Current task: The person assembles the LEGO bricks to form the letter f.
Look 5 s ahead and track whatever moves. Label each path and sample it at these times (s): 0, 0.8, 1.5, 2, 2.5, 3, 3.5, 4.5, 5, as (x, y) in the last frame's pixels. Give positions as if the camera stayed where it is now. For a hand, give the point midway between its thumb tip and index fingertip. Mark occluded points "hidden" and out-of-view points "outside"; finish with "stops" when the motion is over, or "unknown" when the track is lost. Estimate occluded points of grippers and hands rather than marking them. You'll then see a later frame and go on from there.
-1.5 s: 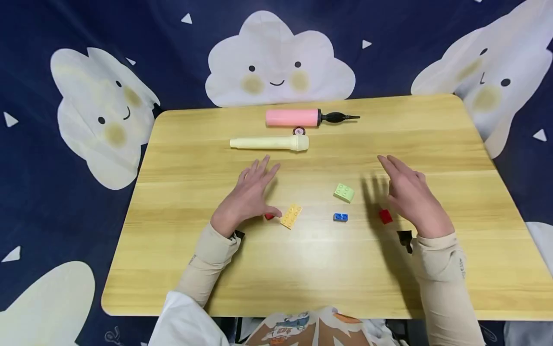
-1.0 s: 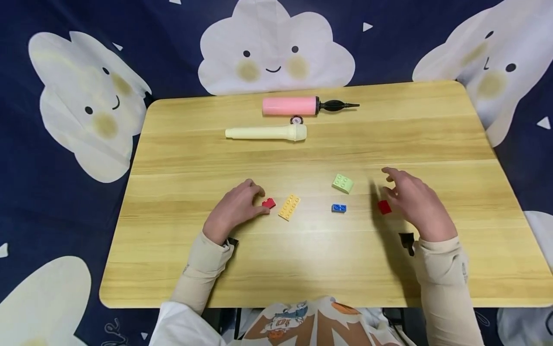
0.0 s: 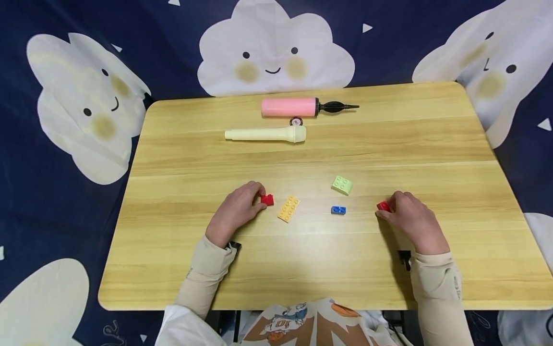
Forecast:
small red LEGO brick: (267, 200) (277, 205) (306, 220) (313, 222) (311, 224) hidden hidden hidden hidden
small red LEGO brick: (384, 207) (381, 202) (358, 200) (333, 213) (318, 221) stops
left hand: (263, 202) (276, 208) (305, 222) (311, 224) stops
right hand: (383, 213) (383, 208) (359, 204) (334, 217) (319, 224) stops

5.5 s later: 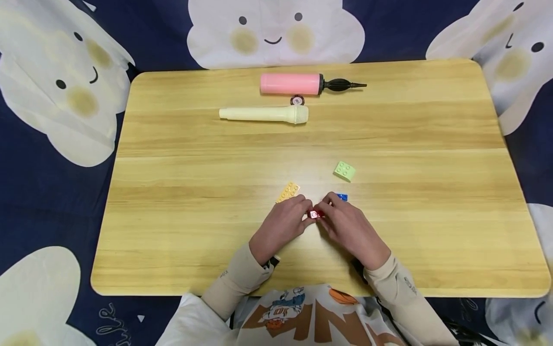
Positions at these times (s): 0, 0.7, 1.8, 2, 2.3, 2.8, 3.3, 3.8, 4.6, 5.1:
flat yellow LEGO plate: (289, 192) (289, 192) (283, 197) (283, 197) (283, 197) (294, 188) (309, 195) (320, 199) (320, 212) (319, 213)
right hand: (315, 217) (321, 202) (285, 194) (286, 195) (288, 192) (302, 191) (316, 195) (325, 200) (325, 214) (323, 216)

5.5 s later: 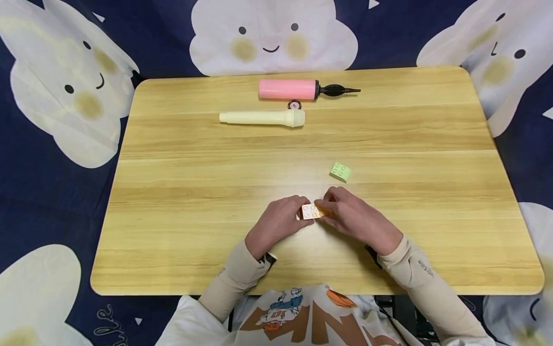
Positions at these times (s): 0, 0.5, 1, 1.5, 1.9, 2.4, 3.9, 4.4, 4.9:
small blue LEGO brick: (337, 198) (337, 198) (337, 198) (337, 198) (337, 198) (334, 199) (322, 200) (314, 208) (312, 208)
right hand: (319, 214) (319, 215) (318, 215) (318, 212) (339, 202) (339, 202) (326, 204) (316, 210) (313, 210)

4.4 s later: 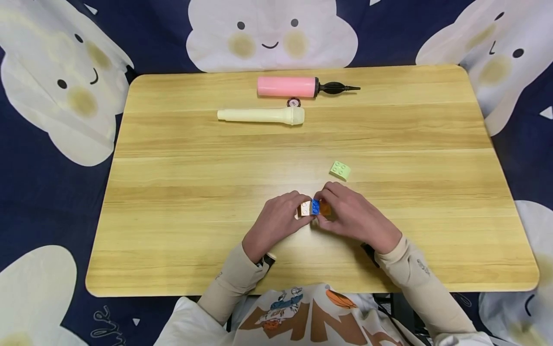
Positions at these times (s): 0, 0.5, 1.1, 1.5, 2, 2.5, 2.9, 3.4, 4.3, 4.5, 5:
flat yellow LEGO plate: (308, 208) (307, 208) (306, 207) (306, 208) (306, 208) (320, 208) stops
right hand: (317, 209) (314, 210) (314, 211) (313, 212) (314, 212) (327, 197) (338, 170) (339, 166) (339, 172) (338, 174) (334, 180)

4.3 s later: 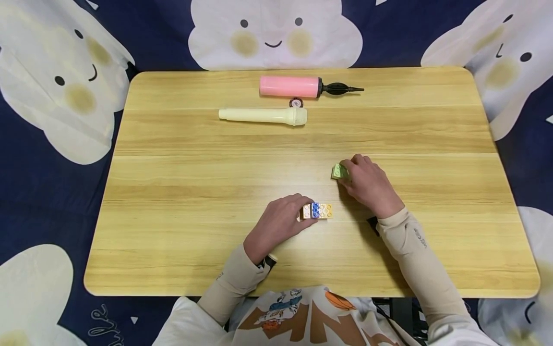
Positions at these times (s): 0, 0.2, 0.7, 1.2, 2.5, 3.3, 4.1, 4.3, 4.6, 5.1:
flat yellow LEGO plate: (321, 210) (321, 211) (321, 210) (322, 211) (308, 211) stops
light green LEGO brick: (340, 172) (340, 172) (336, 180) (332, 194) (325, 208) stops
right hand: (341, 174) (340, 176) (336, 183) (330, 197) (320, 211) stops

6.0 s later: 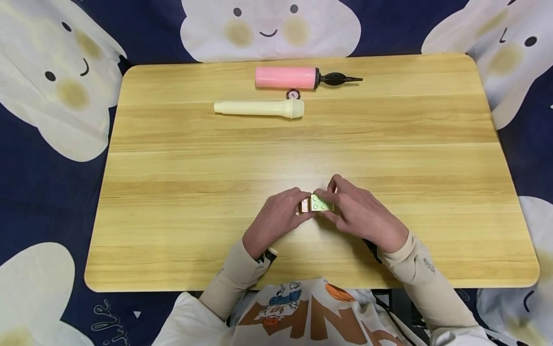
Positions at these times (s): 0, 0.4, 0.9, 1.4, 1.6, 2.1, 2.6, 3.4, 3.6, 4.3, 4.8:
small red LEGO brick: hidden hidden hidden hidden hidden hidden (315, 210) (322, 214) (323, 215) (321, 203) (320, 190)
small red LEGO brick: hidden hidden hidden hidden hidden hidden (317, 206) (324, 206) (325, 206) (324, 194) (321, 180)
flat yellow LEGO plate: (306, 205) (305, 205) (305, 204) (306, 205) (305, 205) (307, 204) (315, 197) (328, 199) (330, 198) (330, 187) (328, 171)
small blue LEGO brick: hidden hidden hidden hidden hidden hidden (321, 199) (328, 192) (330, 191) (328, 178) (323, 163)
light green LEGO brick: (321, 202) (321, 202) (321, 202) (319, 204) (319, 203) (320, 199) (329, 189) (336, 184) (338, 182) (335, 169) (329, 154)
left hand: (312, 208) (312, 208) (312, 208) (310, 207) (308, 206) (310, 204) (315, 197) (323, 204) (322, 205) (320, 192) (317, 177)
right hand: (318, 204) (318, 205) (320, 206) (321, 205) (320, 205) (319, 201) (331, 192) (336, 187) (337, 186) (335, 171) (329, 154)

